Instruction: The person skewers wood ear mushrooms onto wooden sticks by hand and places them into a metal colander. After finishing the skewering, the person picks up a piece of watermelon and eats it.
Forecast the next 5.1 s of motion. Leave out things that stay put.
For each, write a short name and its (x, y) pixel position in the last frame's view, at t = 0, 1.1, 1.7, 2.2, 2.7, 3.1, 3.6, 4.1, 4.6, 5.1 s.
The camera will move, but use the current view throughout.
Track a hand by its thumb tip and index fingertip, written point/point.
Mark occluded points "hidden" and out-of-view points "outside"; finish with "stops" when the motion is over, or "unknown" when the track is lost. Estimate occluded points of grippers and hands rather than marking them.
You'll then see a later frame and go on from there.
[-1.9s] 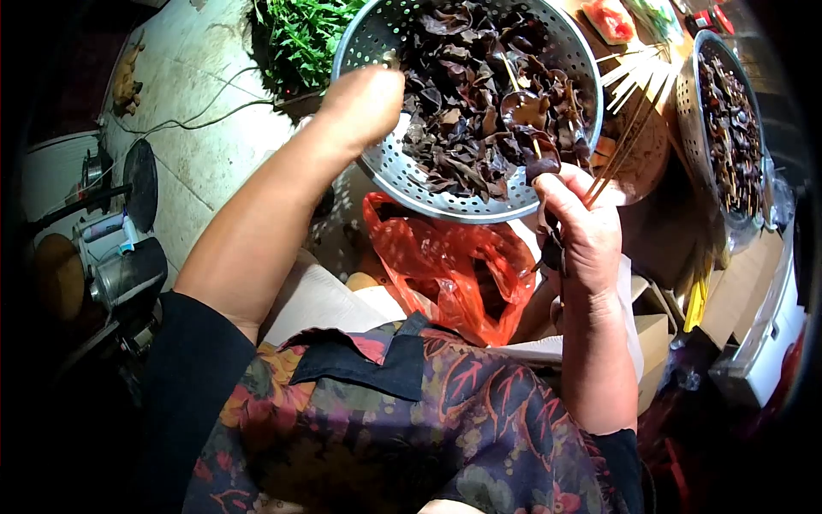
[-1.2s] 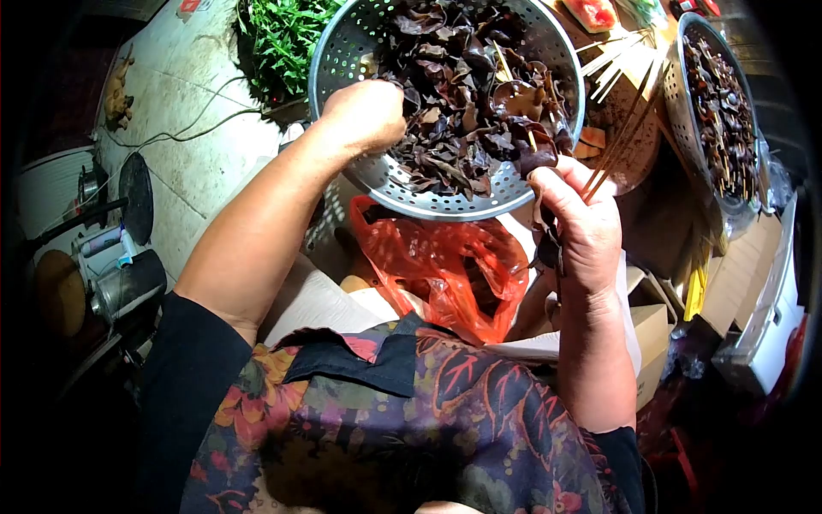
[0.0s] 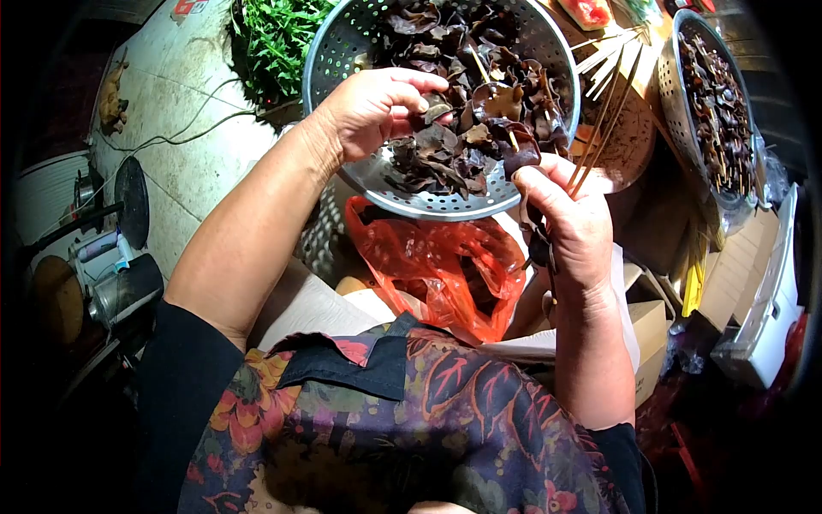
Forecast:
wooden skewer full of mushrooms: (518, 150) (493, 171) (494, 172) (493, 174) (492, 176) (495, 173) (491, 176) (493, 171) (525, 151) (521, 159)
wooden skewer: (586, 149) (555, 166) (554, 174) (553, 175) (552, 176) (561, 168) (557, 171) (558, 166) (599, 146) (589, 156)
bare wooden skewer: (597, 150) (565, 167) (564, 174) (562, 175) (560, 177) (571, 167) (566, 172) (566, 167) (608, 148) (600, 158)
small dark mushroom piece: (429, 108) (428, 71) (428, 59) (418, 61) (426, 81) (432, 68) (447, 88) (455, 89) (494, 80) (482, 86)
left hand: (427, 103)/(446, 88) (426, 75)/(433, 63) (427, 66)/(426, 52) (424, 77)/(424, 45) (416, 90)/(445, 66) (421, 67)/(436, 52) (433, 84)/(446, 78) (440, 82)/(453, 79) (422, 117)/(429, 105) (439, 87)/(440, 89)
right hand: (524, 174)/(514, 170) (503, 189)/(500, 194) (505, 195)/(494, 191) unknown

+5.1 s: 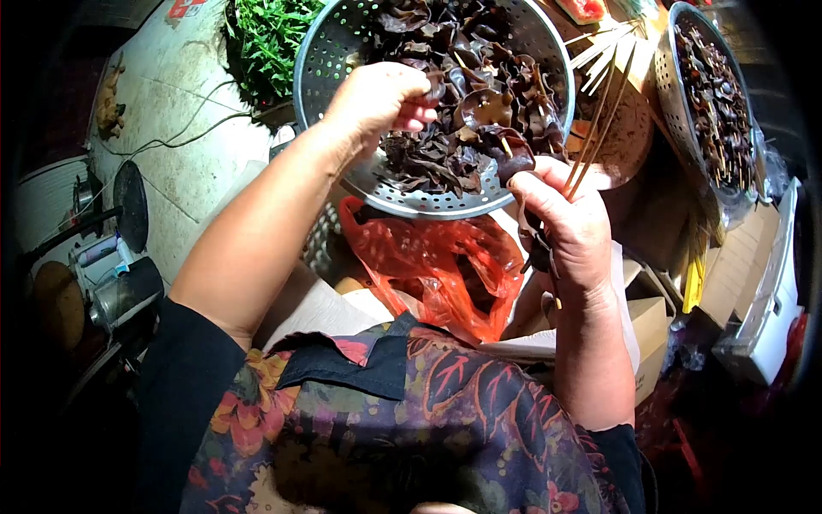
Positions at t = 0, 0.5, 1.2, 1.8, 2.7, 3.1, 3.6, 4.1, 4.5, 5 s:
wooden skewer full of mushrooms: (511, 155) (486, 166) (544, 149) (514, 163) (503, 166) (495, 169) (496, 168) (495, 165) (485, 168) (476, 156)
wooden skewer: (582, 152) (549, 164) (614, 154) (579, 164) (569, 164) (564, 162) (563, 165) (565, 161) (555, 162) (548, 149)
bare wooden skewer: (593, 153) (558, 165) (623, 156) (589, 166) (581, 166) (578, 164) (577, 166) (577, 164) (568, 164) (562, 150)
small dark mushroom piece: (470, 82) (441, 93) (521, 79) (472, 82) (460, 81) (450, 86) (456, 88) (456, 86) (450, 94) (443, 89)
small brown mushroom piece: (430, 87) (424, 60) (510, 61) (459, 57) hidden hidden hidden hidden hidden hidden
thin brown mushroom piece: hidden hidden (470, 129) (438, 33) (438, 41) (429, 41) (443, 52) (444, 57) (442, 68) (445, 59)
left hand: (429, 84)/(431, 86) (422, 71)/(419, 61) (457, 120)/(443, 111) (446, 52)/(444, 35) (436, 57)/(441, 36) (419, 43)/(431, 43) (440, 63)/(448, 55) (444, 63)/(451, 63) (437, 65)/(446, 76) (435, 56)/(444, 69)
right hand: (522, 183)/(510, 180) (497, 183)/(490, 181) (554, 171)/(542, 161) (522, 187)/(513, 184) (510, 188)/(501, 179) (503, 192)/(497, 186) (504, 190)/(499, 186) (505, 188)/(495, 182) (497, 193)/(491, 186) (486, 179)/(479, 172)

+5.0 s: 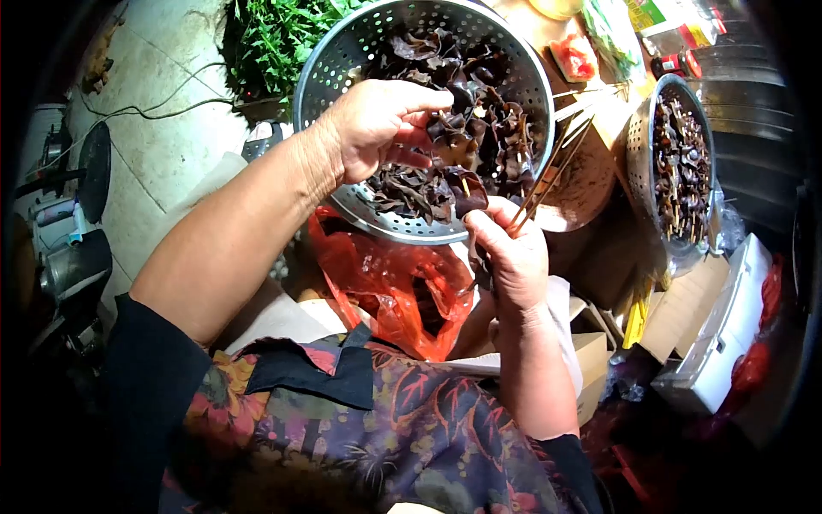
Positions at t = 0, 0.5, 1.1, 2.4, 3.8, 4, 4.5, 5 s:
wooden skewer full of mushrooms: (467, 195) (465, 190) (528, 180) (530, 194) (525, 170) stops
wooden skewer: (529, 198) (525, 193) (572, 185) (553, 196) (512, 187) (475, 201) (449, 200) (448, 203)
bare wooden skewer: (541, 200) (536, 194) (583, 188) (565, 197) (519, 188) (482, 201) (462, 199) (459, 201)
thin brown mushroom piece: (456, 102) (450, 100) (518, 95) hidden hidden hidden hidden hidden
large dark mushroom piece: hidden hidden hidden (457, 165) (457, 101) (446, 82) (396, 77) (398, 77)
left hand: (449, 98)/(451, 110) (458, 156)/(458, 154) (462, 125)/(456, 119) (448, 160)/(442, 156) (451, 106)/(453, 108) (442, 101)/(448, 95) (405, 90)/(413, 77) (418, 101)/(419, 83)
right hand: (471, 216)/(465, 208) (468, 217)/(466, 204) (529, 194)/(527, 189) (541, 197)/(545, 188) (512, 206)/(496, 205) (474, 217)/(460, 208) (452, 208)/(441, 194) (451, 214)/(440, 199)

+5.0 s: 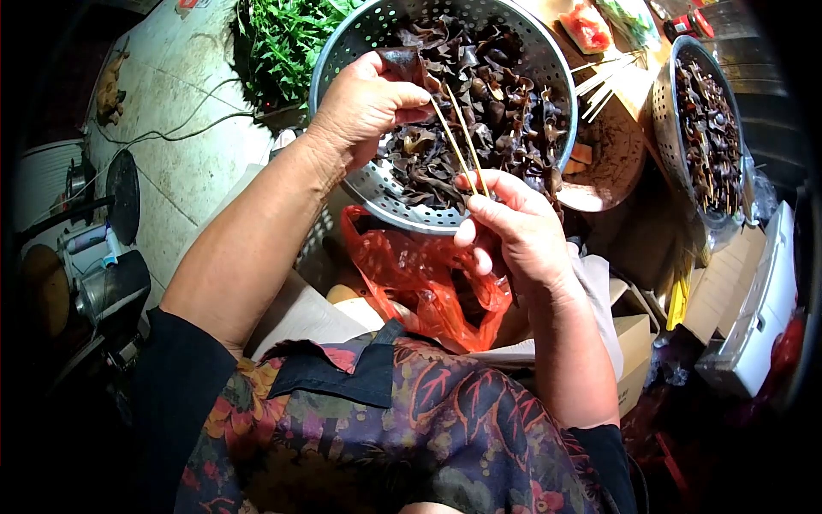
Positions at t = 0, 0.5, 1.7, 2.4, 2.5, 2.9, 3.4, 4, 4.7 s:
wooden skewer: (473, 190) (476, 190) (481, 188) (478, 189) (479, 190) (485, 190) (484, 191) (485, 191) (480, 221)
bare wooden skewer: (484, 186) (487, 186) (495, 186) (493, 185) (494, 186) (500, 186) (499, 184) (499, 184) (548, 178)
large dark mushroom piece: (406, 68) (450, 81) (444, 68) (437, 86) (442, 92) (452, 99) (451, 111) (455, 123) (473, 155)
left hand: (429, 90)/(428, 71) (449, 111)/(466, 86) (446, 102)/(451, 84) (433, 80)/(441, 80) (440, 88)/(446, 89) (455, 99)/(456, 84) (445, 76)/(448, 74) (450, 95)/(461, 97) (474, 155)/(479, 131)
right hand: (476, 200)/(465, 187) (480, 199)/(472, 190) (485, 196)/(480, 188) (480, 202)/(477, 192) (481, 201)/(478, 190) (488, 199)/(483, 191) (485, 199)/(482, 189) (485, 200)/(482, 190) (519, 172)/(512, 175)

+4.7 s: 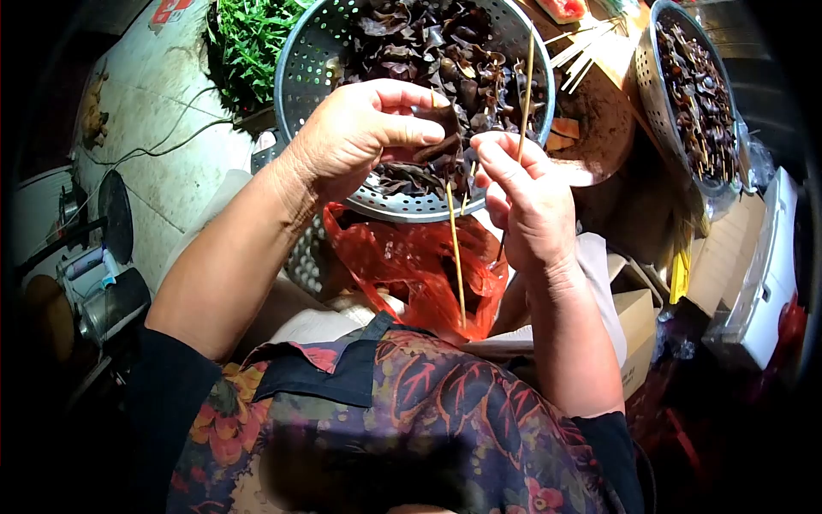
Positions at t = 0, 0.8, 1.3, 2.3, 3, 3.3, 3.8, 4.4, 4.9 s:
wooden skewer: (451, 204) (446, 271) (410, 343) (382, 399) (397, 392) (411, 408) (400, 406) (376, 397) (382, 399)
bare wooden skewer: (520, 152) (620, 187) (470, 363) (461, 414) (497, 409) (471, 424) (468, 412) (466, 402) (471, 399)
large dark mushroom piece: (437, 135) (446, 199) (366, 294) (394, 406) (399, 396) (407, 386) (395, 403) (380, 402) (377, 402)
left hand: (436, 135)/(442, 110) (439, 195)/(452, 152) (358, 290)/(364, 263) (369, 397)/(361, 374) (369, 392)/(370, 367) (378, 380)/(383, 358) (424, 435)/(418, 382) (422, 432)/(396, 377) (419, 434)/(402, 374)
right hand: (488, 148)/(481, 153) (592, 194)/(579, 205) (449, 384)/(436, 371) (425, 434)/(421, 417) (466, 419)/(456, 399) (448, 440)/(432, 422) (428, 426)/(427, 417) (421, 414)/(423, 413) (435, 412)/(435, 413)

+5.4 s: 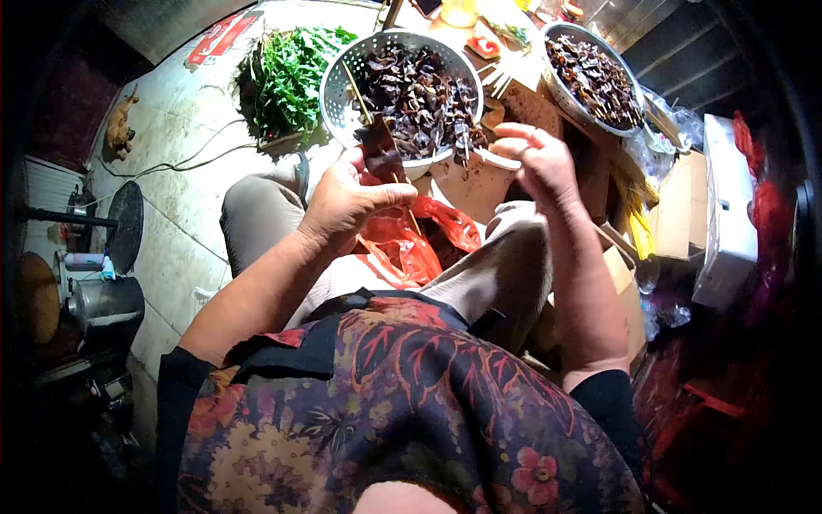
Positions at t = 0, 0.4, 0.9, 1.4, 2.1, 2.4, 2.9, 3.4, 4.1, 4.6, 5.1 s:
wooden skewer: (384, 154) (388, 111) (410, 61) (428, 68) (453, 63) (447, 67) (438, 70) (441, 71) (438, 69) (443, 68) (447, 70)
bare wooden skewer: (439, 162) (434, 125) (451, 71) (456, 74) (476, 59) (470, 63) (460, 66) (463, 68) (459, 67) (465, 64) (468, 67)
large dark mushroom piece: (381, 149) (385, 101) (406, 59) (426, 68) (448, 50) (443, 56) (432, 59) (435, 60) (432, 58) (438, 57) (441, 58)
left hand: (410, 190)/(399, 156) (409, 129)/(401, 118) (421, 78)/(416, 73) (424, 57)/(424, 63) (407, 135)/(403, 130) (392, 127)/(388, 127) (394, 120)/(394, 100) (393, 137)/(408, 134) (371, 101)/(373, 98) (383, 99)/(382, 94) (404, 95)/(400, 97)
right hand: (509, 142)/(499, 126) (412, 159)/(404, 152) (429, 96)/(421, 90) (433, 83)/(433, 89) (454, 65)/(449, 68) (448, 71)/(445, 75) (440, 75)/(436, 78) (443, 75)/(436, 79) (438, 74)/(435, 78) (444, 73)/(441, 75) (447, 75)/(444, 80)

